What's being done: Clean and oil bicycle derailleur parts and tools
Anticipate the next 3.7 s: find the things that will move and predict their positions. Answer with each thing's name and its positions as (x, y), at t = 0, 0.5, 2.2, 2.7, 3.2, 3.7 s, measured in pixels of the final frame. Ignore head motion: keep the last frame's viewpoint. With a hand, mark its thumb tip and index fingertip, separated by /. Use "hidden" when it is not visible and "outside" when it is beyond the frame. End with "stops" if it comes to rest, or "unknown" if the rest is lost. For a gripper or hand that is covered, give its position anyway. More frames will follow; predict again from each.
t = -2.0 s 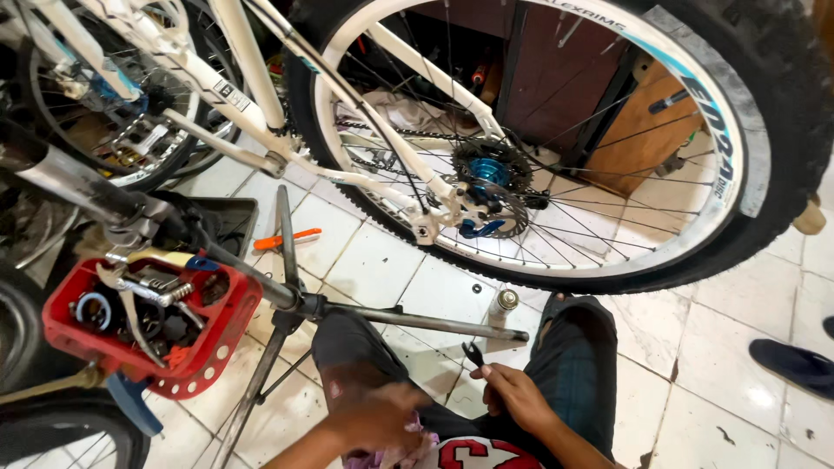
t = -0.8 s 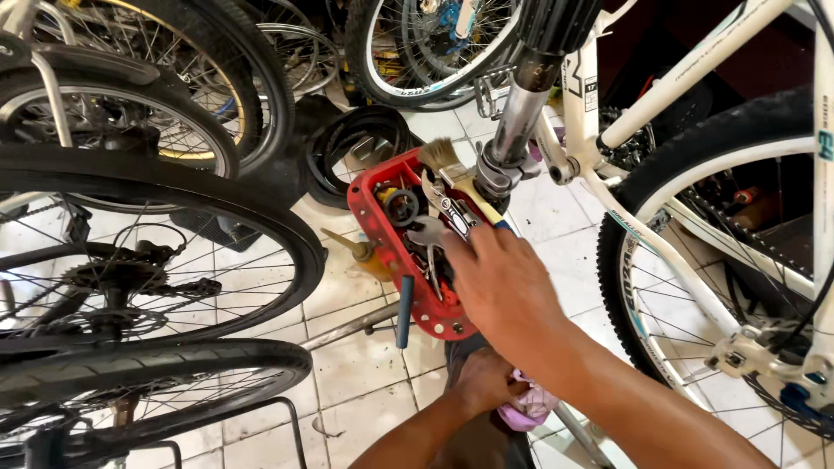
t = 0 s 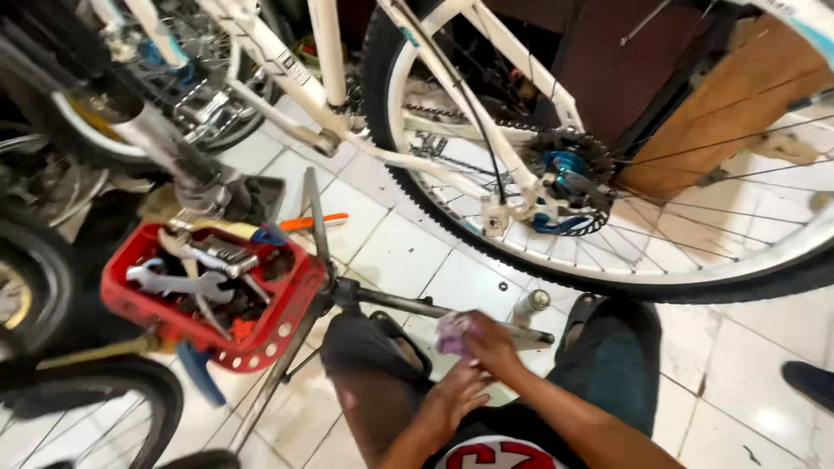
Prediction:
purple cleaning rag: (455, 334) (539, 416) hidden hidden (653, 337) (467, 427)
left hand: (467, 369)/(477, 360) (525, 427)/(521, 413) unknown
right hand: (452, 333)/(447, 334) (514, 407)/(522, 412) unknown

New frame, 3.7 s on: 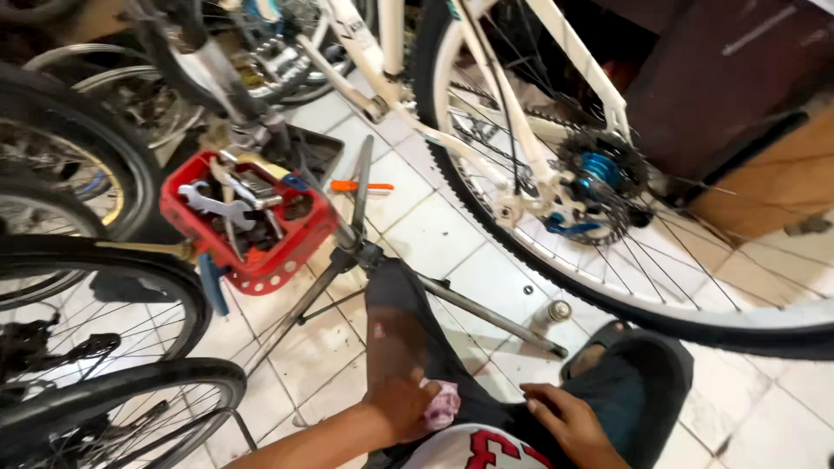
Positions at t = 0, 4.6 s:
purple cleaning rag: (439, 404) (409, 417)
left hand: (428, 420)/(434, 392) (285, 207)/(284, 199)

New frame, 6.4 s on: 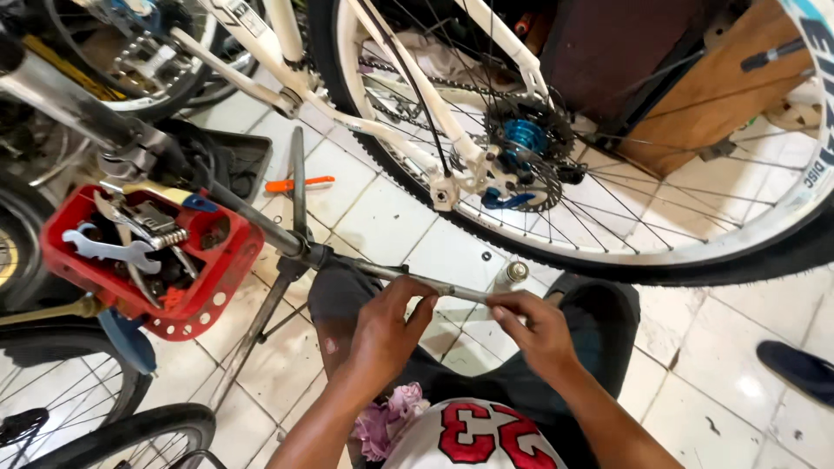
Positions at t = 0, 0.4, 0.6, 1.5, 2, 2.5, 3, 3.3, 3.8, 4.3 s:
small metal bolt: (485, 301) (465, 300) (462, 301) (460, 298) (465, 295) (468, 295) (458, 294) (453, 294) (455, 305) (458, 304)
left hand: (433, 302)/(431, 295) (455, 306)/(455, 299) (457, 306)/(456, 297) (455, 306)/(455, 277) (443, 294)/(452, 285) (460, 300)/(465, 293) (454, 297)/(456, 285) (433, 295)/(437, 288) (450, 304)/(454, 297) (452, 305)/(451, 304)
right hand: (498, 309)/(492, 298) (472, 307)/(470, 291) (470, 306)/(469, 293) (468, 310)/(469, 294) (482, 302)/(484, 291) (470, 301)/(469, 298) (462, 309)/(460, 295) (461, 302)/(463, 291) (459, 309)/(460, 303) (462, 313)/(461, 303)

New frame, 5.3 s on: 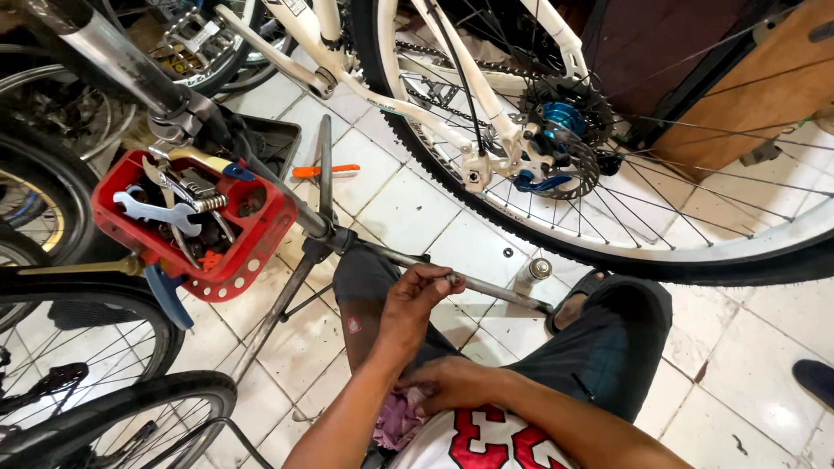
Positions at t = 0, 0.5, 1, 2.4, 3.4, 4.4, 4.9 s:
purple cleaning rag: (401, 417) hidden hidden outside outside outside (803, 326)
small metal bolt: (452, 279) (465, 273) (808, 281) outside outside outside hidden
left hand: (448, 285)/(445, 276) (459, 271)/(461, 268) (796, 266)/(778, 264) outside outside outside (683, 365)/(664, 365)

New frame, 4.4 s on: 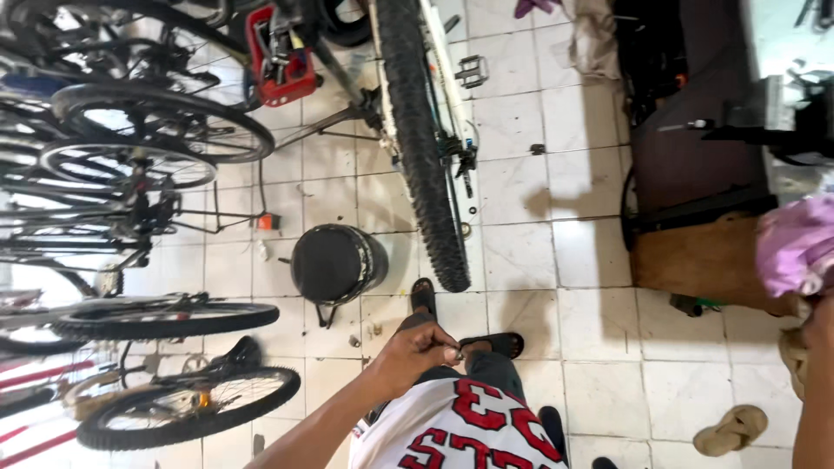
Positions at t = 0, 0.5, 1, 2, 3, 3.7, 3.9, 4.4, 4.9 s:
purple cleaning rag: (795, 248) (470, 337) hidden hidden hidden hidden hidden hidden (314, 233)
small metal bolt: (460, 353) hidden hidden (375, 175) (336, 169) (311, 131) (316, 133) (329, 133) (369, 147)
yellow oil bottle with long nozzle: hidden hidden hidden hidden (255, 63) (251, 57) (230, 64) (291, 117) (373, 170)
left hand: (454, 350)/(454, 350) (382, 284)/(384, 283) (346, 245)/(347, 248) (370, 170)/(377, 171) (323, 165)/(327, 164) (307, 134)/(311, 134) (310, 135)/(314, 135) (324, 134)/(328, 135) (362, 147)/(366, 149)
right hand: outside/(805, 252) (483, 334)/(484, 336) unknown

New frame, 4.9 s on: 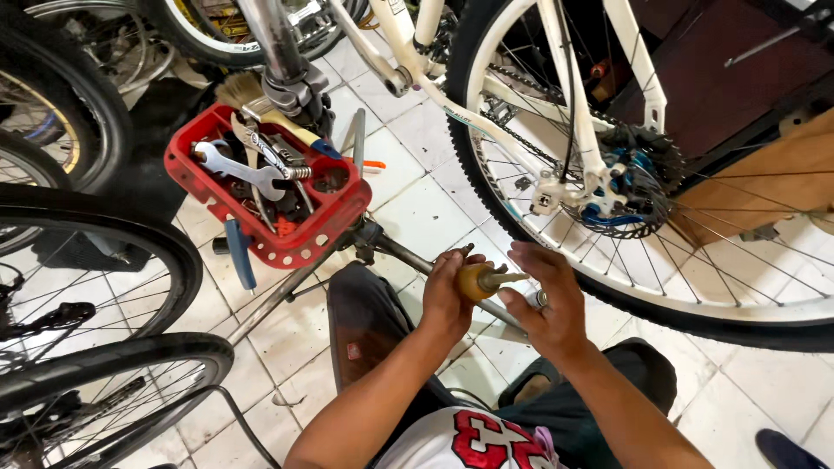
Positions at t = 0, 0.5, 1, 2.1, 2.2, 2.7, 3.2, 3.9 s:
small metal bolt: (467, 249) (462, 250) (460, 272) (462, 274) (462, 274) (461, 273) (458, 273) (452, 269)
yellow oil bottle with long nozzle: (478, 280) (562, 288) (585, 285) (589, 275) (589, 275) (590, 278) (588, 280) (583, 280)
left hand: (455, 255)/(462, 254) (448, 256)/(451, 252) (450, 271)/(454, 266) (452, 272)/(458, 268) (451, 271)/(458, 268) (450, 270)/(456, 266) (446, 269)/(447, 270) (443, 266)/(437, 268)
right hand: (503, 288)/(513, 258) (548, 312)/(567, 268) (591, 295)/(589, 265) (601, 270)/(591, 256) (601, 269)/(592, 256) (600, 277)/(592, 258) (600, 281)/(590, 259) (587, 292)/(582, 258)

